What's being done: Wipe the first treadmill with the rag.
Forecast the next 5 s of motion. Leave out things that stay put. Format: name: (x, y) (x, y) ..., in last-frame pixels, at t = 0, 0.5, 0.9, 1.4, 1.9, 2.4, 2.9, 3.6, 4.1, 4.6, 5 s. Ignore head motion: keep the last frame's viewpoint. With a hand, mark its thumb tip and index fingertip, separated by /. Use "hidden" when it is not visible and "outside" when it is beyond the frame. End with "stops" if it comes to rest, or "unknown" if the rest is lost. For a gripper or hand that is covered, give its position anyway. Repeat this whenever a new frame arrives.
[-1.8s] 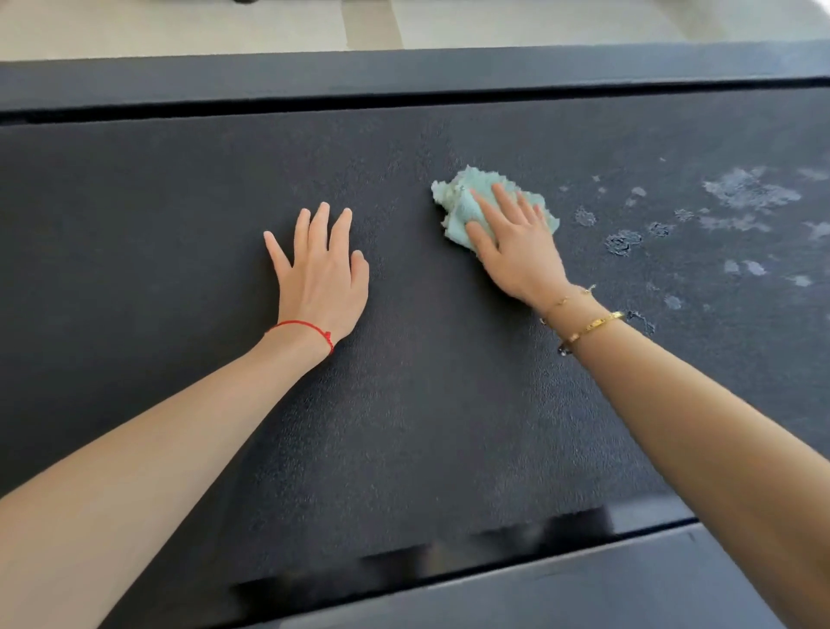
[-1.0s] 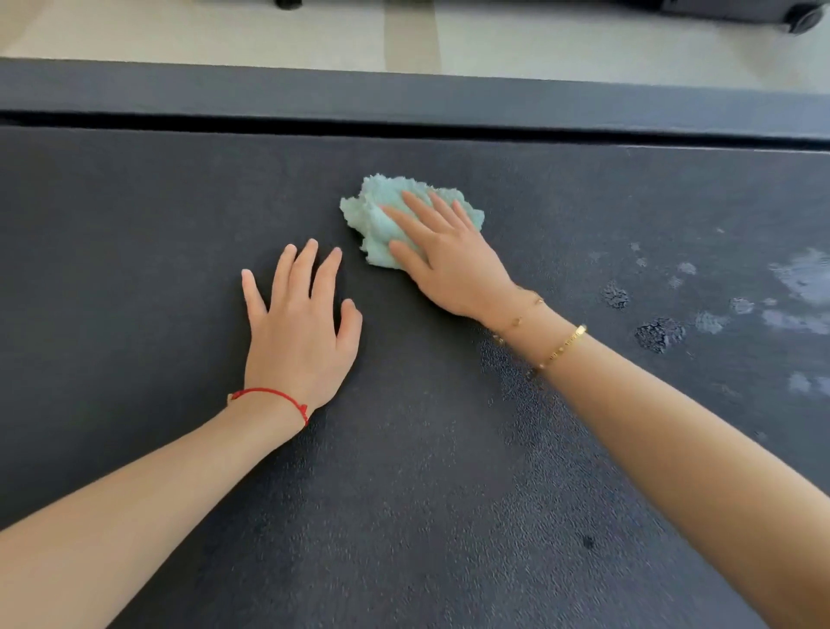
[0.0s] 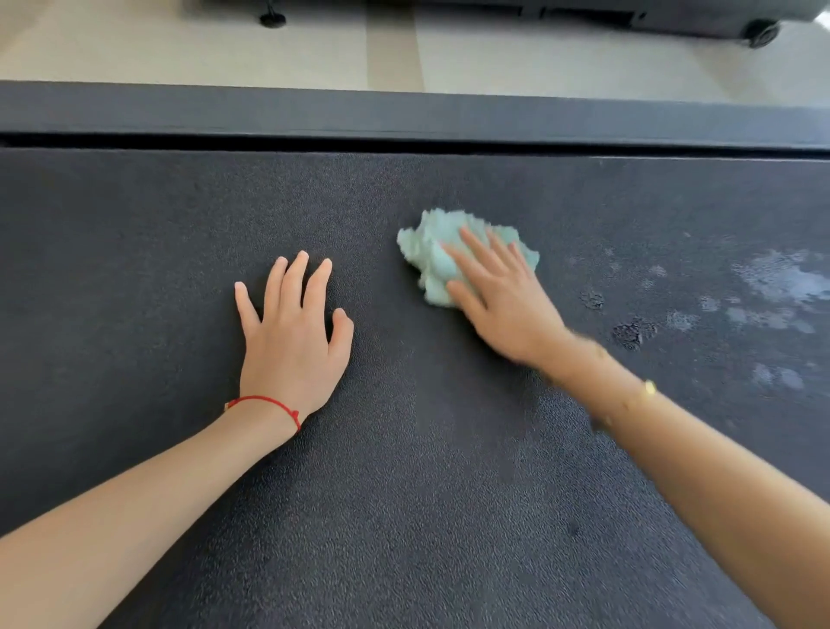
light green rag: (463, 255) (485, 314) (445, 495) (437, 623) (455, 555) (437, 508) (454, 522) (534, 477) (567, 353) (497, 229) (566, 181)
left hand: (335, 310)/(321, 266) (326, 336)/(315, 284) (310, 389)/(296, 332) (309, 391)/(295, 334) (311, 391)/(295, 333) (309, 392)/(293, 334) (312, 393)/(299, 336) (435, 352)/(425, 298) (451, 324)/(436, 273) (458, 322)/(437, 276) (462, 322)/(438, 275)
right hand: (453, 278)/(446, 240) (471, 339)/(465, 293) (455, 537)/(426, 467) outside/(417, 595) (467, 602)/(436, 518) (439, 553)/(416, 477) (449, 569)/(430, 488) (536, 517)/(516, 445) (568, 383)/(545, 331) (487, 247)/(475, 212) (550, 192)/(552, 164)

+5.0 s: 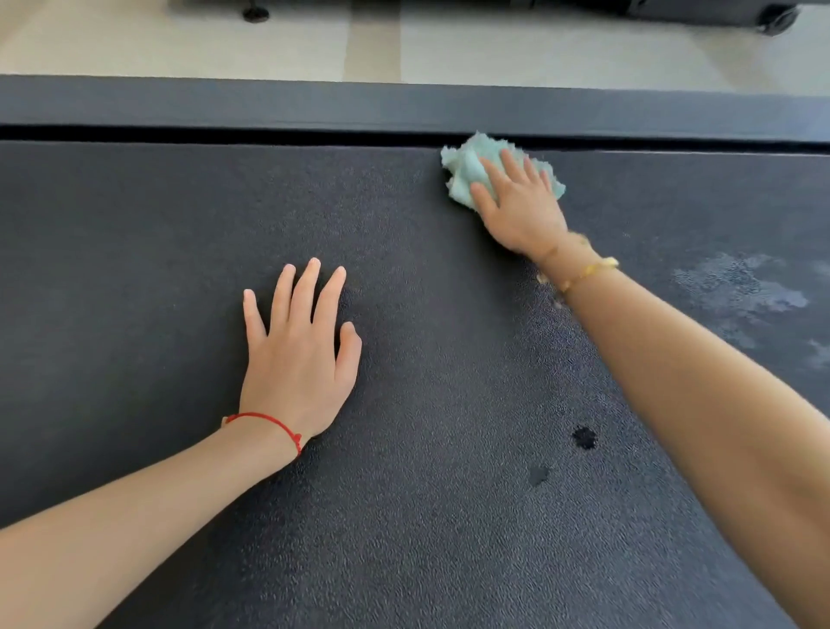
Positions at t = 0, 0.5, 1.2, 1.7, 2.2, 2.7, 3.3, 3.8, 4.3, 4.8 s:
light green rag: (498, 175) (488, 193) (481, 305) (453, 612) outside (473, 516) (473, 560) (541, 441) (600, 345) (586, 347)
left hand: (345, 324)/(335, 273) (346, 324)/(336, 273) (342, 322)/(332, 273) (332, 376)/(320, 320) (331, 375)/(321, 321) (334, 375)/(322, 321) (335, 376)/(322, 321) (340, 392)/(327, 334) (418, 425)/(404, 357) (422, 433)/(404, 361)
right hand: (478, 186)/(486, 156) (475, 208)/(479, 173) (473, 327)/(462, 280) outside/(422, 581) outside/(388, 622) (467, 564)/(443, 482) (472, 613)/(444, 525) (522, 485)/(511, 413) (577, 365)/(580, 317) (568, 373)/(566, 322)

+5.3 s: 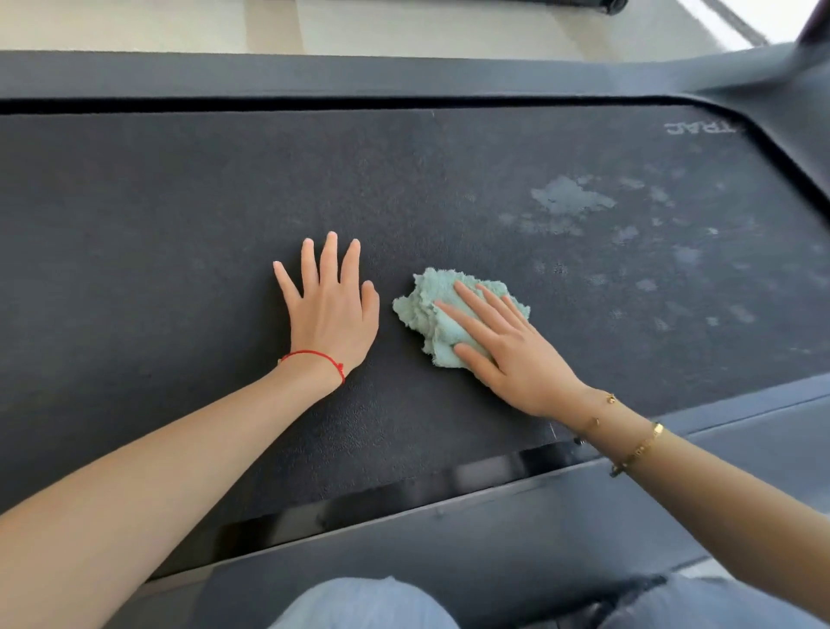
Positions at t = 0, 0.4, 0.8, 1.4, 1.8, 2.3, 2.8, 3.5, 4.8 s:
light green rag: (458, 315) (464, 204) (476, 180) (473, 150) (458, 172) (427, 150) (495, 177) (511, 338) (513, 362)
left hand: (362, 285)/(349, 244) (379, 258)/(361, 219) (385, 258)/(362, 223) (391, 256)/(363, 227) (390, 258)/(363, 227) (387, 258)/(361, 226) (392, 255)/(363, 225) (386, 264)/(363, 229) (393, 283)/(369, 248)
right hand: (458, 342)/(442, 300) (448, 225)/(445, 194) (465, 196)/(459, 170) (458, 162)/(458, 137) (457, 189)/(447, 162) (420, 166)/(409, 141) (487, 195)/(477, 167) (518, 362)/(489, 323) (526, 388)/(496, 349)

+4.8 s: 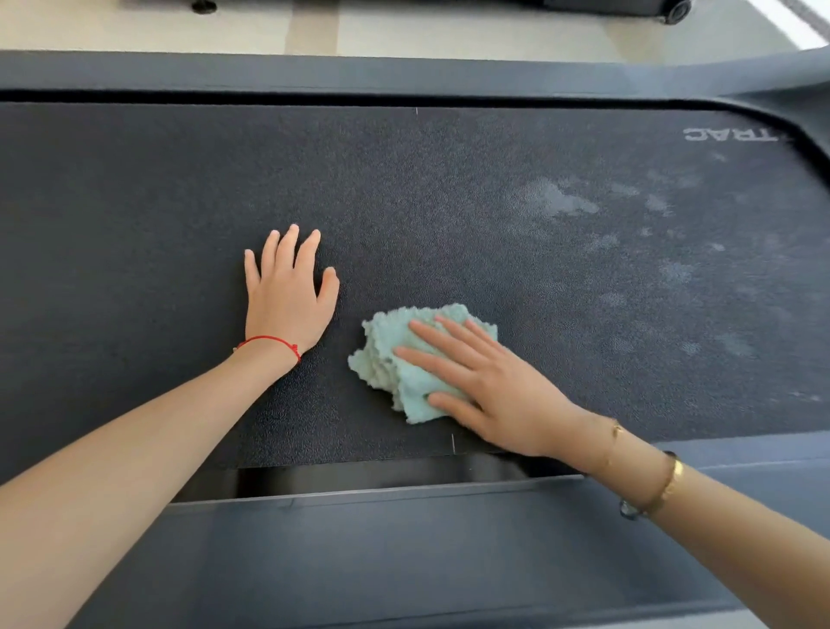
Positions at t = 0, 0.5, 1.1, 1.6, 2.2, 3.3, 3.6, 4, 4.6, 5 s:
light green rag: (421, 359) (433, 331) (460, 302) (503, 222) (504, 159) (497, 144) (466, 134) (511, 186) (526, 254) (477, 378)
left hand: (326, 268)/(309, 232) (324, 268)/(310, 232) (325, 269)/(309, 231) (369, 246)/(358, 208) (396, 233)/(383, 203) (395, 234)/(380, 203) (396, 233)/(381, 201) (395, 233)/(382, 202) (387, 275)/(378, 237) (381, 276)/(375, 238)
right hand: (430, 390)/(405, 343) (430, 360)/(414, 315) (452, 331)/(443, 288) (481, 241)/(488, 209) (481, 171)/(488, 147) (487, 158)/(491, 131) (447, 150)/(453, 129) (497, 201)/(500, 173) (515, 274)/(511, 239) (483, 409)/(458, 357)

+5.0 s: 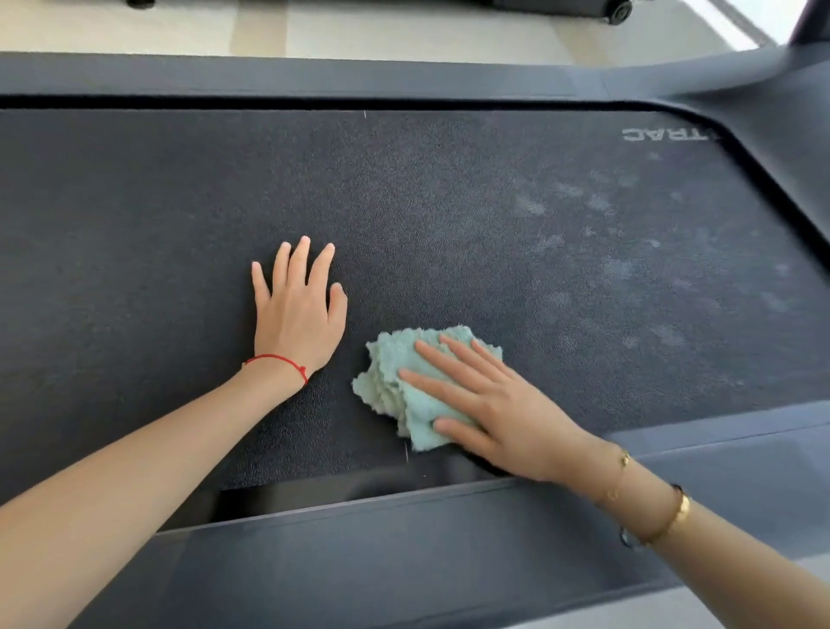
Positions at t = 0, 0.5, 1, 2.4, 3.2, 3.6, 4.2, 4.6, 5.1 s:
light green rag: (427, 384) (435, 378) (451, 288) (517, 303) (527, 225) (471, 174) (427, 145) (512, 129) (542, 183)
left hand: (331, 285)/(323, 246) (329, 284)/(323, 246) (334, 284)/(323, 249) (421, 262)/(406, 226) (445, 229)/(431, 194) (450, 228)/(430, 196) (449, 226)/(428, 196) (451, 227)/(430, 196) (445, 235)/(427, 200)
right hand: (434, 415)/(407, 364) (438, 409)/(416, 359) (440, 316)/(431, 274) (506, 325)/(501, 283) (525, 242)/(514, 210) (465, 189)/(456, 162) (420, 158)/(410, 133) (497, 141)/(498, 119) (532, 199)/(528, 170)

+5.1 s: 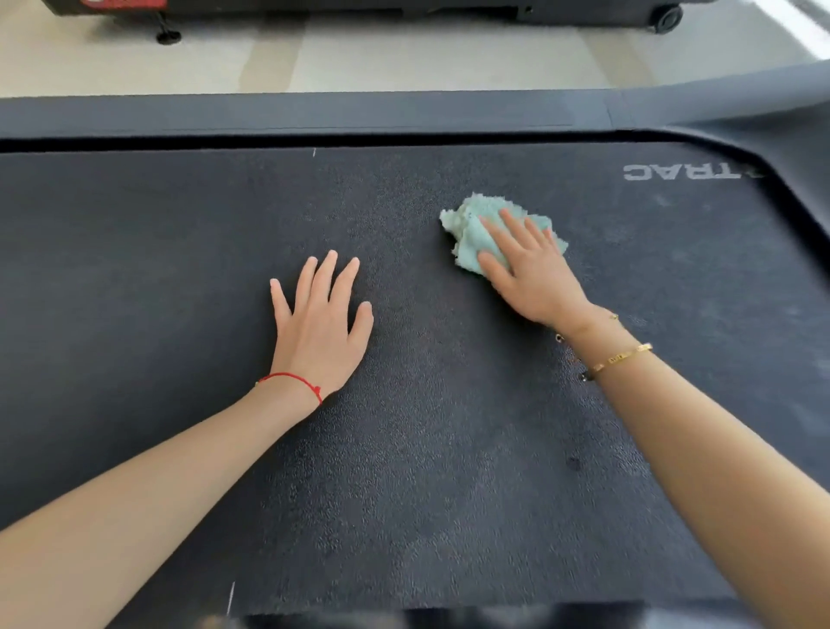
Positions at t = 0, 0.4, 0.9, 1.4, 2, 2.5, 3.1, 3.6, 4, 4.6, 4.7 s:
light green rag: (499, 236) (454, 465) (416, 531) (448, 449) (452, 467) (484, 372) (537, 415) (588, 327) (603, 242) (598, 191) (549, 180)
left hand: (361, 301)/(349, 257) (350, 342)/(338, 293) (349, 345)/(337, 296) (347, 347)/(334, 299) (347, 347)/(334, 300) (347, 348)/(334, 301) (389, 357)/(381, 307) (454, 317)/(446, 272) (468, 309)/(452, 268) (475, 309)/(454, 268) (475, 310)/(454, 268)
right hand: (484, 256)/(485, 220) (451, 512)/(426, 443) (418, 579)/(390, 504) (441, 489)/(425, 426) (448, 508)/(428, 442) (464, 408)/(461, 352) (519, 450)/(518, 388) (564, 353)/(568, 305) (587, 259)/(588, 225) (577, 205)/(583, 176) (529, 195)/(532, 168)

